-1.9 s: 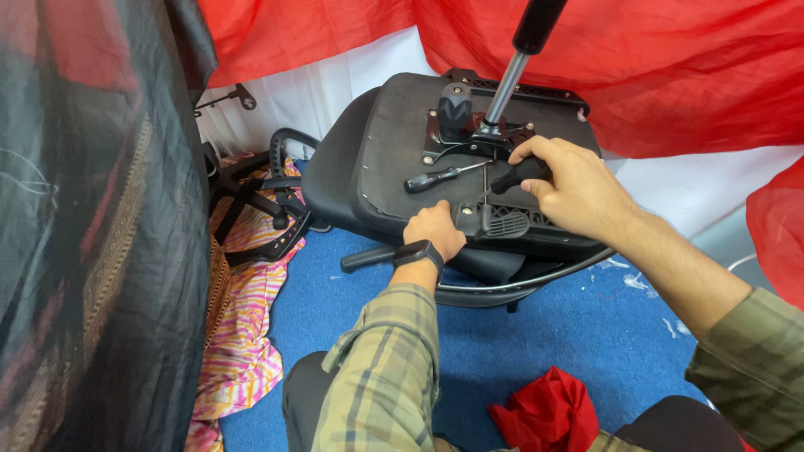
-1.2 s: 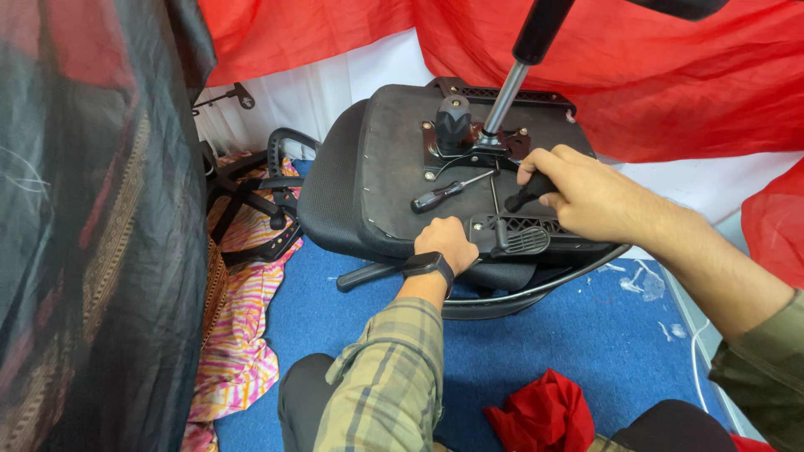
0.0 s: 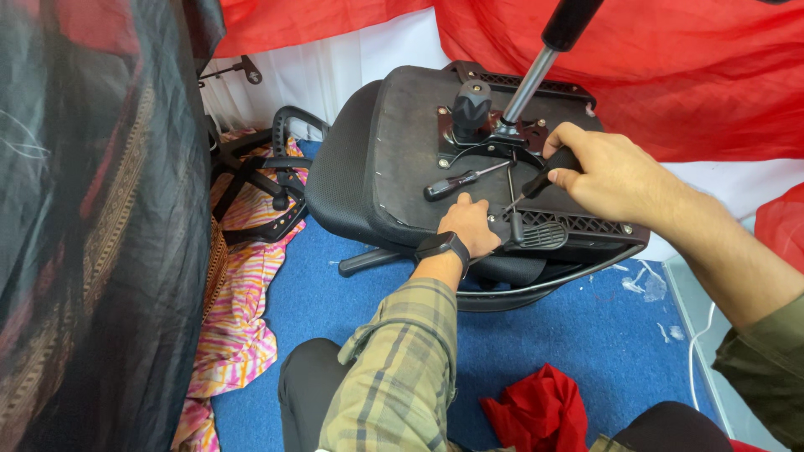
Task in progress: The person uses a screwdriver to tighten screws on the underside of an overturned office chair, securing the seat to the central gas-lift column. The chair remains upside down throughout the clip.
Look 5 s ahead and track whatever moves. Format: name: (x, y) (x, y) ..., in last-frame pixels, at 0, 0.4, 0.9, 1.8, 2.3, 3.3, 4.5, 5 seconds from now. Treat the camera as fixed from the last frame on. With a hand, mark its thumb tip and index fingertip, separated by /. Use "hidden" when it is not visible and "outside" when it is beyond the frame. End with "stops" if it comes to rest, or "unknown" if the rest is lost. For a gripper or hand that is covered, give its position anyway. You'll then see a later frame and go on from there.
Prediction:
long black-handled screwdriver: (536, 185) (541, 189) (532, 183) (526, 181) (531, 180) (526, 178) (528, 176) (512, 180)
left hand: (494, 240)/(485, 213) (491, 252)/(484, 215) (499, 235)/(485, 208) (495, 227)/(483, 202) (485, 224)/(481, 204) (488, 228)/(487, 201) (485, 258)/(483, 212) (483, 245)/(478, 206)
right hand: (554, 174)/(553, 152) (548, 180)/(585, 166) (541, 160)/(566, 145) (517, 152)/(548, 147) (541, 163)/(548, 155) (531, 168)/(539, 153) (538, 162)/(552, 142) (517, 179)/(517, 158)

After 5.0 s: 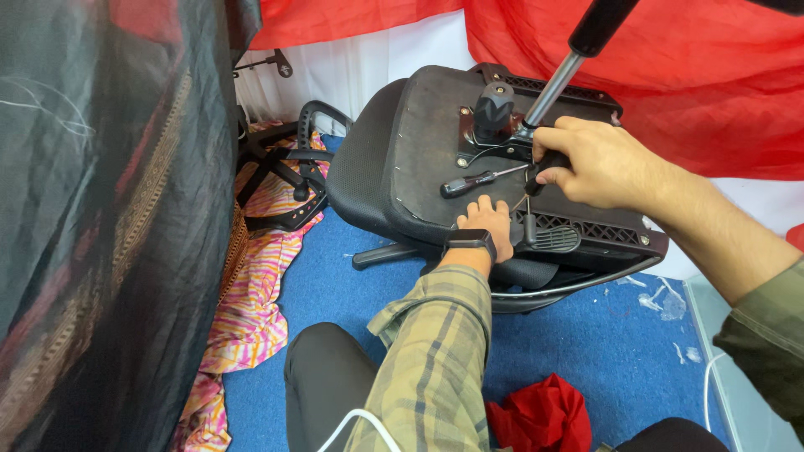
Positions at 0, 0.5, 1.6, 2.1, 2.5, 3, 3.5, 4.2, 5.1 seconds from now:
right hand: (543, 182)/(544, 160) (546, 152)/(581, 132) (547, 162)/(570, 131) (541, 159)/(566, 130) (551, 160)/(575, 132) (549, 170)/(563, 142) (552, 159)/(571, 139) (558, 181)/(548, 160) (556, 158)/(596, 129)

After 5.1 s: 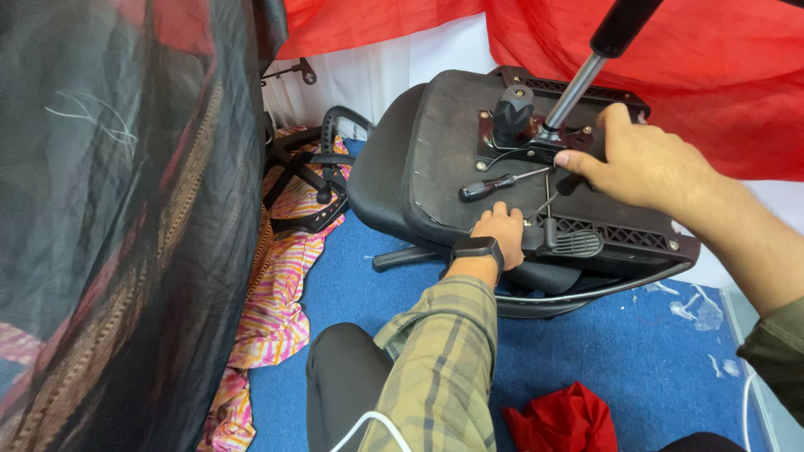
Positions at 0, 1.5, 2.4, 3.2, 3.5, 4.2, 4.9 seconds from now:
left hand: (513, 254)/(513, 221) (523, 237)/(530, 219) (523, 236)/(532, 212) (523, 242)/(531, 214) stops
right hand: (573, 162)/(616, 131) (561, 143)/(573, 125) (555, 150)/(593, 137) (574, 141)/(587, 122) (563, 150)/(604, 152) (559, 139)/(570, 126) (565, 156)/(568, 129)

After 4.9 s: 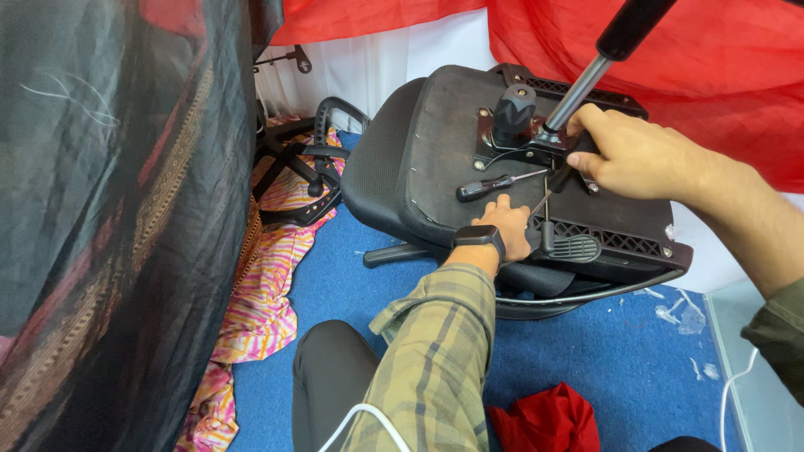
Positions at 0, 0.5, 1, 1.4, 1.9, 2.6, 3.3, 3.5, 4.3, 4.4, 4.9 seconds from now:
left hand: (518, 245)/(527, 217) (514, 248)/(526, 215) (511, 253)/(518, 221) (509, 253)/(515, 228) (510, 248)/(514, 227) (508, 260)/(514, 230) (506, 256)/(515, 229) (508, 251)/(515, 227) (505, 258)/(512, 229) stops
right hand: (568, 158)/(572, 131) (563, 157)/(594, 144) (564, 162)/(564, 133) (567, 157)/(596, 142) (567, 151)/(577, 123) (571, 143)/(584, 128) (558, 150)/(586, 137) (566, 146)/(595, 138) (579, 150)/(612, 150) (580, 150)/(618, 151) (574, 166)/(589, 143)

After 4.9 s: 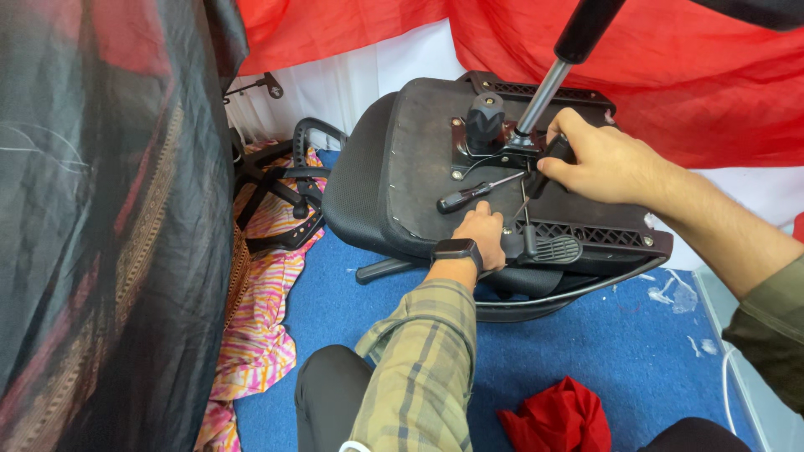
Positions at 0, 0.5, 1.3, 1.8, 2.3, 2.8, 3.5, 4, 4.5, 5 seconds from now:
long black-handled screwdriver: (540, 182) (539, 182) (587, 179) (625, 193) (640, 237) (637, 254) (635, 267) (629, 259) stops
black office chair with gas-lift column: (507, 164) (507, 164) (507, 164) (502, 166) (508, 180) (501, 178) stops
left hand: (494, 260)/(497, 230) (497, 263)/(498, 227) (491, 256)/(494, 222) (471, 249)/(478, 218) (435, 228)/(437, 211) (544, 254)/(547, 238) (548, 295)/(554, 275) (549, 288)/(559, 276) stops
right hand: (546, 168)/(559, 143) (542, 169)/(553, 144) (611, 165)/(625, 147) (653, 177)/(670, 166) (667, 223)/(680, 208) (652, 240)/(670, 224) (650, 237)/(676, 242) (658, 232)/(671, 215) (624, 244)/(651, 244) (643, 259)/(646, 236)

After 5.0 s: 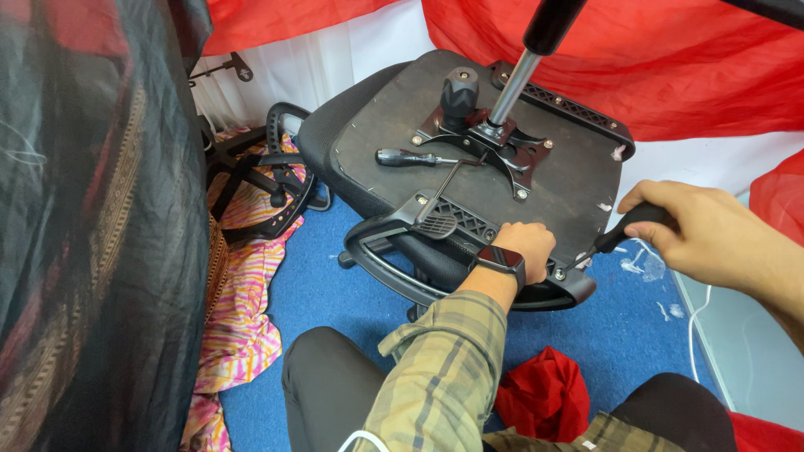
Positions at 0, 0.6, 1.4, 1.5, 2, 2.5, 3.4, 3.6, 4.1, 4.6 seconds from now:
left hand: (538, 267)/(543, 253) (538, 266)/(543, 254) (537, 266)/(542, 254) (537, 267)/(543, 255) (537, 268)/(542, 256) (537, 269)/(543, 257) (532, 270)/(540, 255) (531, 268)/(540, 253) (519, 279)/(541, 254) (519, 283)/(538, 258)
right hand: (627, 234)/(630, 210) (618, 228)/(634, 209) (608, 247)/(604, 220) (610, 246)/(610, 172) (646, 216)/(694, 211) (619, 252)/(606, 215) (639, 214)/(663, 217) (620, 238)/(607, 201) (618, 214)/(648, 212) (604, 220)/(627, 208)

